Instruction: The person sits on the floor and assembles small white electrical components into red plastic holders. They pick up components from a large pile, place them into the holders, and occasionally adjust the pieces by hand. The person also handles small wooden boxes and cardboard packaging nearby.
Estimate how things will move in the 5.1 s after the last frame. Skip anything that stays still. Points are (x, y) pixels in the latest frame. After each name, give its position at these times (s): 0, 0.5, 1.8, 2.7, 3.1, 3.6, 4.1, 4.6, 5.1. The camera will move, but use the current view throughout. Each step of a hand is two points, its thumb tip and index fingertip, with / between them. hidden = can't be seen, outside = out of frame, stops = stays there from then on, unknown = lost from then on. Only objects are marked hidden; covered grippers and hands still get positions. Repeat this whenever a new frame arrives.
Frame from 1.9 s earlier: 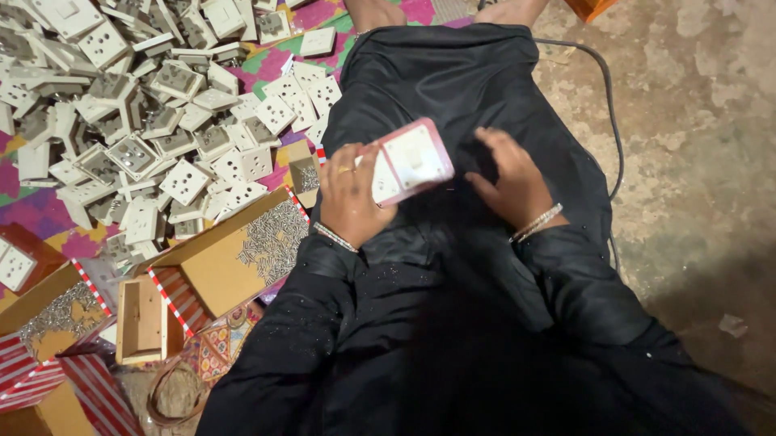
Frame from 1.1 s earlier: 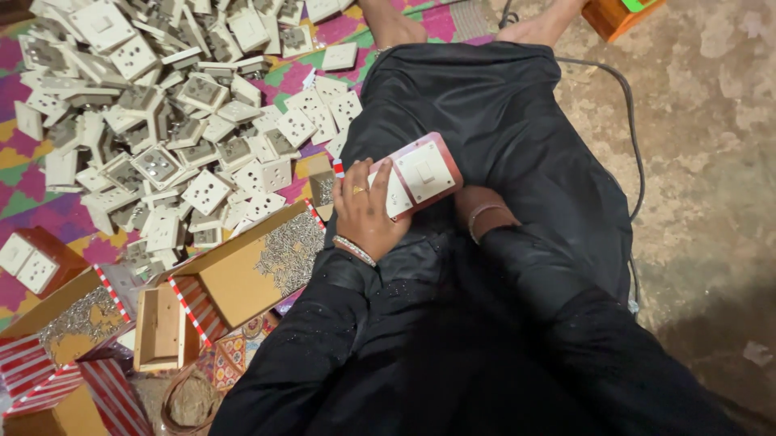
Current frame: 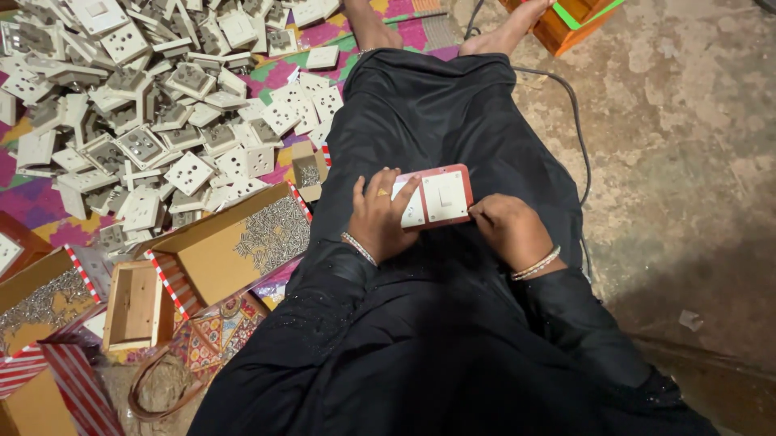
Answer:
red faceplate with white switch and socket: (426, 199) (426, 202) (429, 224) (435, 240) (443, 238) (435, 203) (425, 214) (416, 220) (416, 215)
left hand: (419, 225)/(417, 176) (419, 226)/(417, 178) (410, 256)/(417, 185) (407, 215)/(414, 190) (327, 192)/(324, 180) (228, 252)/(223, 248) (300, 198)/(297, 199) (304, 198)/(301, 197) (297, 198)/(300, 191)
right hand: (474, 213)/(477, 211) (471, 218)/(464, 214) (473, 231)/(455, 215) (474, 243)/(465, 222) (483, 239)/(476, 219) (471, 223)/(467, 207) (459, 233)/(456, 217) (454, 236)/(449, 222) (451, 232)/(448, 216)

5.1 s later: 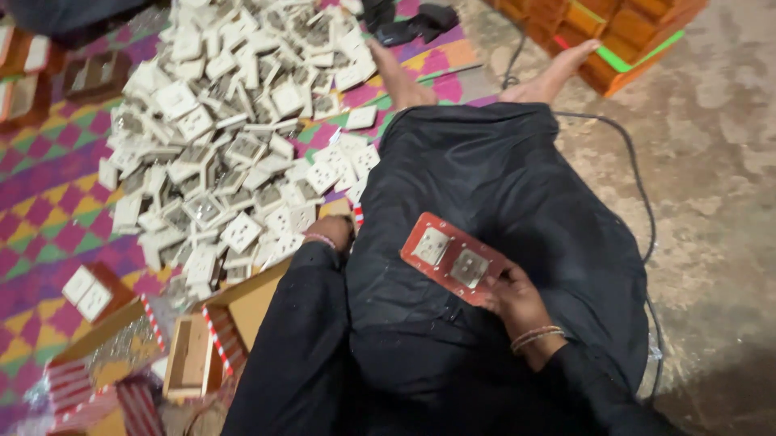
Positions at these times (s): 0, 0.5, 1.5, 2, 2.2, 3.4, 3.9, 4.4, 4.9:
red faceplate with white switch and socket: (453, 259) (445, 253) (444, 248) stops
left hand: (344, 241)/(348, 233) (334, 222)/(332, 220) (464, 283)/(461, 277) (467, 291)/(467, 281) (467, 284)/(462, 280) (458, 279)/(459, 276) (457, 286)/(460, 281) (453, 285)/(458, 282) (454, 287)/(461, 290)
right hand: (489, 278)/(487, 260) (481, 270)/(479, 255) (477, 264)/(476, 251) (477, 263)/(477, 251) (477, 264)/(476, 250) (473, 264)/(475, 250) (470, 267)/(471, 253) stops

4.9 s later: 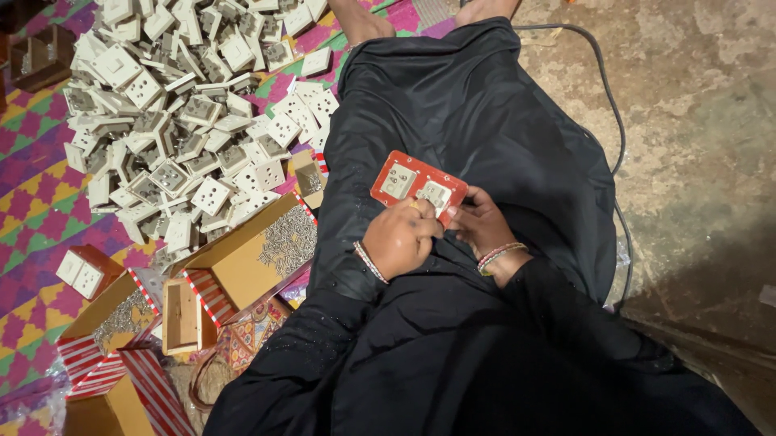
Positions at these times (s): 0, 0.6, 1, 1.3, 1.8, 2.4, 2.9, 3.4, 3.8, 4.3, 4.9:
left hand: (427, 229)/(434, 231) (436, 231)/(429, 217) (416, 221)/(417, 210) (321, 173)/(318, 171) (322, 192)/(324, 187) (320, 182)/(326, 174) (318, 186)/(319, 181) (386, 163)/(384, 161) (444, 185)/(444, 187) stops

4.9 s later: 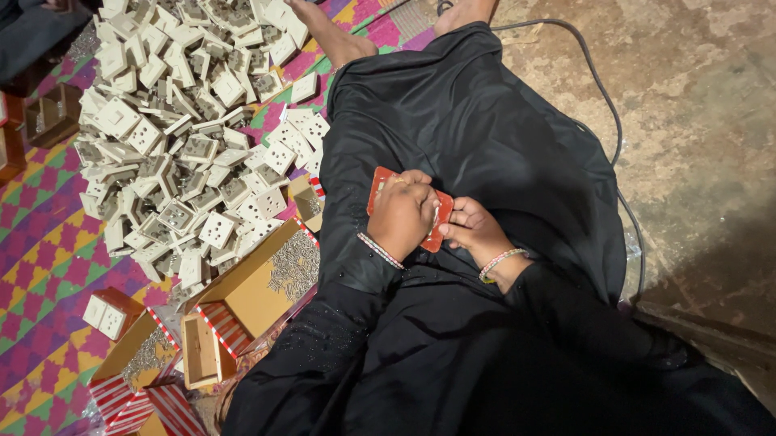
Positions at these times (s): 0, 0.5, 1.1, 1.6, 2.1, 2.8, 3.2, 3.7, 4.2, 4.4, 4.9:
red faceplate with white switch and socket: (411, 210) (411, 210) (411, 211) (411, 211) (412, 213) (411, 213) (408, 204) (424, 201) (415, 203) (424, 200) (433, 193)
left hand: (433, 200)/(432, 201) (439, 206)/(435, 199) (428, 212)/(433, 205) (430, 211)/(434, 206) (439, 207)/(433, 202) (440, 212)/(434, 206) (437, 210)/(431, 195) (442, 227)/(437, 216) (454, 223)/(453, 211) (451, 225)/(445, 211) (448, 232)/(448, 224)
right hand: (441, 226)/(442, 212) (443, 228)/(443, 216) (442, 230)/(442, 216) (443, 229)/(444, 215) (443, 230)/(446, 217) (444, 232)/(449, 219) (450, 230)/(450, 210) (468, 228)/(469, 209) (458, 228)/(458, 212) (467, 223)/(469, 206) (481, 218)/(484, 204)

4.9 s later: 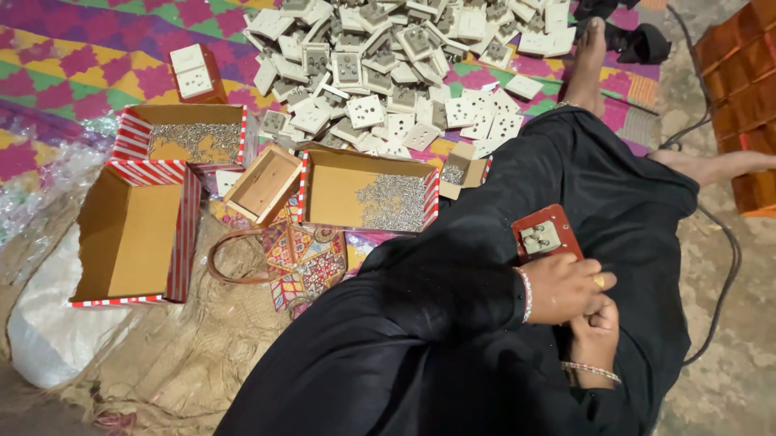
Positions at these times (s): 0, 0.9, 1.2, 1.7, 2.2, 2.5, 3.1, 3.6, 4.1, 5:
red faceplate with white switch and socket: (552, 252) (521, 278) (478, 297) (338, 163) (279, 181) (281, 179) (235, 134) (215, 62) (220, 74) hidden
open wooden switch box: (263, 184) (263, 184) (263, 184) (263, 184) (263, 184) (281, 182) (254, 130) (234, 57) (237, 72) (258, 86)
left hand: (587, 307)/(589, 301) (489, 227)/(495, 213) (463, 305)/(493, 313) (337, 180)/(335, 166) (287, 199)/(256, 169) (288, 201)/(258, 170) (248, 157)/(210, 137) (238, 60)/(209, 75) (247, 77)/(206, 81) (335, 83)/(311, 62)
right hand: (571, 305)/(584, 299) (591, 283)/(579, 260) (530, 271)/(511, 256) (519, 277)/(513, 255) (516, 288)/(510, 270) (518, 285)/(511, 269) (514, 291)/(509, 281) (506, 314)/(501, 301) (518, 327)/(515, 312) (508, 303)/(501, 296)

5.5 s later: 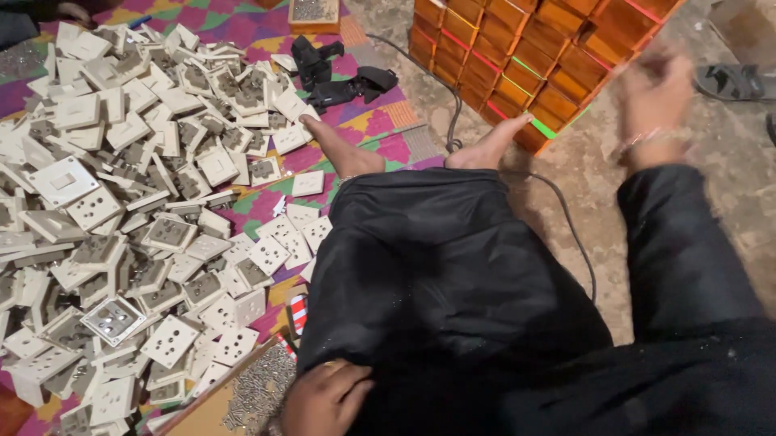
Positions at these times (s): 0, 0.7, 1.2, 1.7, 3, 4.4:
wooden box with empty red faceplate: hidden hidden hidden outside (414, 385) (389, 369)
left hand: (371, 382)/(367, 368) (363, 374)/(358, 366) (366, 379)/(360, 373) (369, 380)/(364, 376) (369, 433)/(358, 385) (357, 360)/(341, 330)
right hand: (620, 72)/(649, 44) (647, 22)/(662, 1) outside outside/(774, 61) (470, 373)/(465, 341) (426, 395)/(426, 325)

